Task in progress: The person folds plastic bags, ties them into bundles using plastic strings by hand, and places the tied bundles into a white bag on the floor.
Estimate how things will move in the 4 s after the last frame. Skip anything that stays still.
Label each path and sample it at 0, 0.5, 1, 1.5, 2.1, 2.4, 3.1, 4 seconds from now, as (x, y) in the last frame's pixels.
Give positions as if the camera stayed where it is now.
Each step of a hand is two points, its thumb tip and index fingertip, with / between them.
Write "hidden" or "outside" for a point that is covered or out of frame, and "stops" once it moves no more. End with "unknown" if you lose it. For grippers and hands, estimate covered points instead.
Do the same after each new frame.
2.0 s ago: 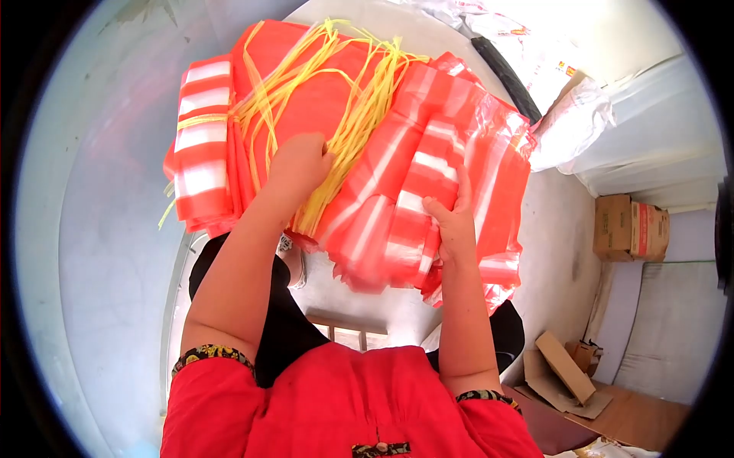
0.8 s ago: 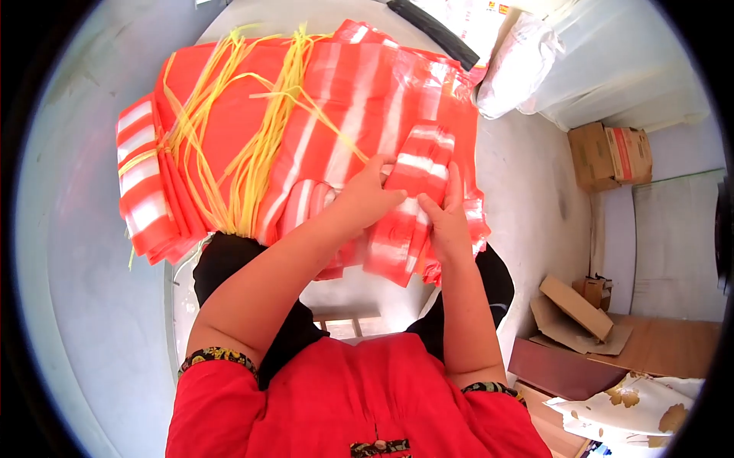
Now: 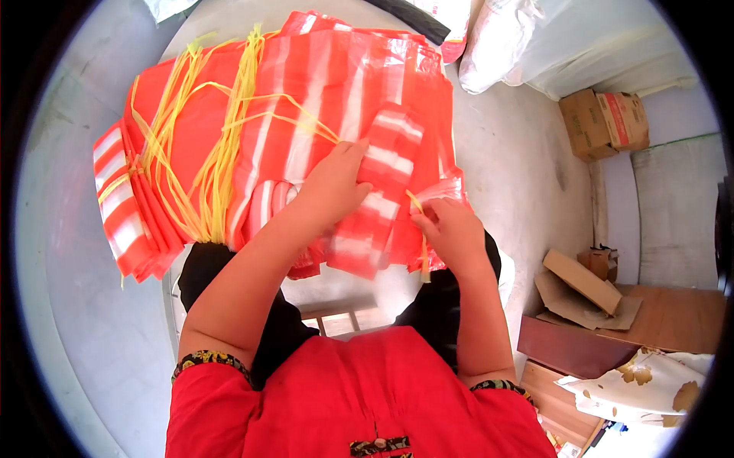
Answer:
yellow plastic string: (333, 137) (324, 151) (371, 140) (359, 139) (354, 156) (396, 178) (381, 164) (392, 175)
left hand: (368, 186)/(364, 141) (366, 188)/(361, 144) (366, 185)/(362, 150) (329, 165)/(331, 165) (354, 194)/(363, 187) (379, 170)/(392, 150) (371, 149)/(359, 159) (382, 160)/(376, 160)
right hand: (421, 215)/(429, 219) (434, 234)/(438, 241) (393, 164)/(372, 161) (380, 170)/(366, 163) (365, 189)/(359, 172) (378, 179)/(366, 171) (397, 172)/(398, 159) (388, 176)/(385, 174)

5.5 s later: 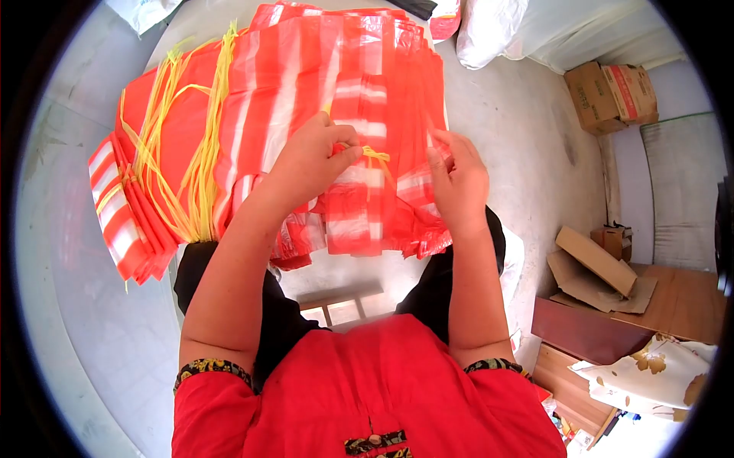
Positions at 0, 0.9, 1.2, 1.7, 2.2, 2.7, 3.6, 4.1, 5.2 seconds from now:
yellow plastic string: (370, 153) (371, 150) (370, 151) (371, 151) (368, 154) (352, 151) (375, 139) (364, 137) (367, 156)
left hand: (354, 152)/(349, 148) (356, 151)/(352, 148) (354, 151)/(349, 149) (347, 147)/(337, 139) (345, 152)/(322, 146) (336, 141)/(327, 139) (359, 152)/(362, 138) (356, 145)/(353, 149) (357, 150)/(352, 152)
right hand: (426, 155)/(431, 145) (375, 169)/(384, 160) (378, 168)/(385, 162) (400, 165)/(403, 165) (409, 155)/(406, 163) (365, 138)/(366, 149) (368, 141)/(373, 127) (364, 158)/(364, 147) (374, 159)/(367, 146)

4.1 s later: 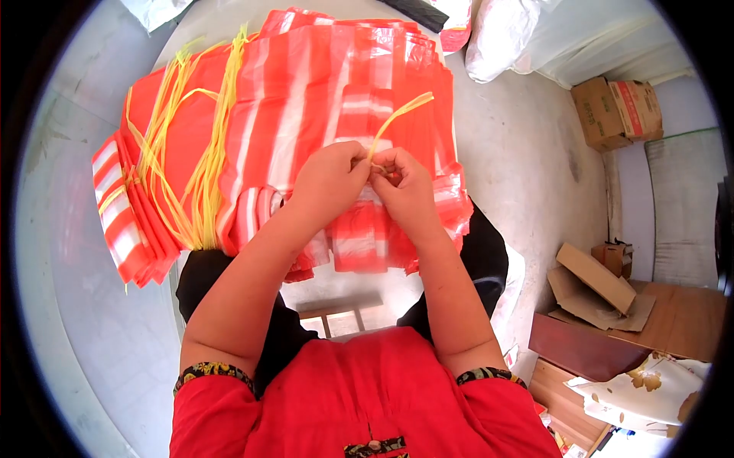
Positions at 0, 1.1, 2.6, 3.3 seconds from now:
folded red-and-white striped plastic bag bundle: (365, 189) (364, 188) (357, 200) (413, 214)
yellow plastic string: (372, 155) (374, 173) (359, 188) (417, 202)
left hand: (364, 163)/(360, 166) (364, 168)/(359, 169) (349, 193)/(343, 171) (407, 254)/(396, 218)
right hand: (371, 175)/(371, 164) (381, 177)/(374, 163) (373, 211)/(387, 171) (416, 221)/(443, 181)

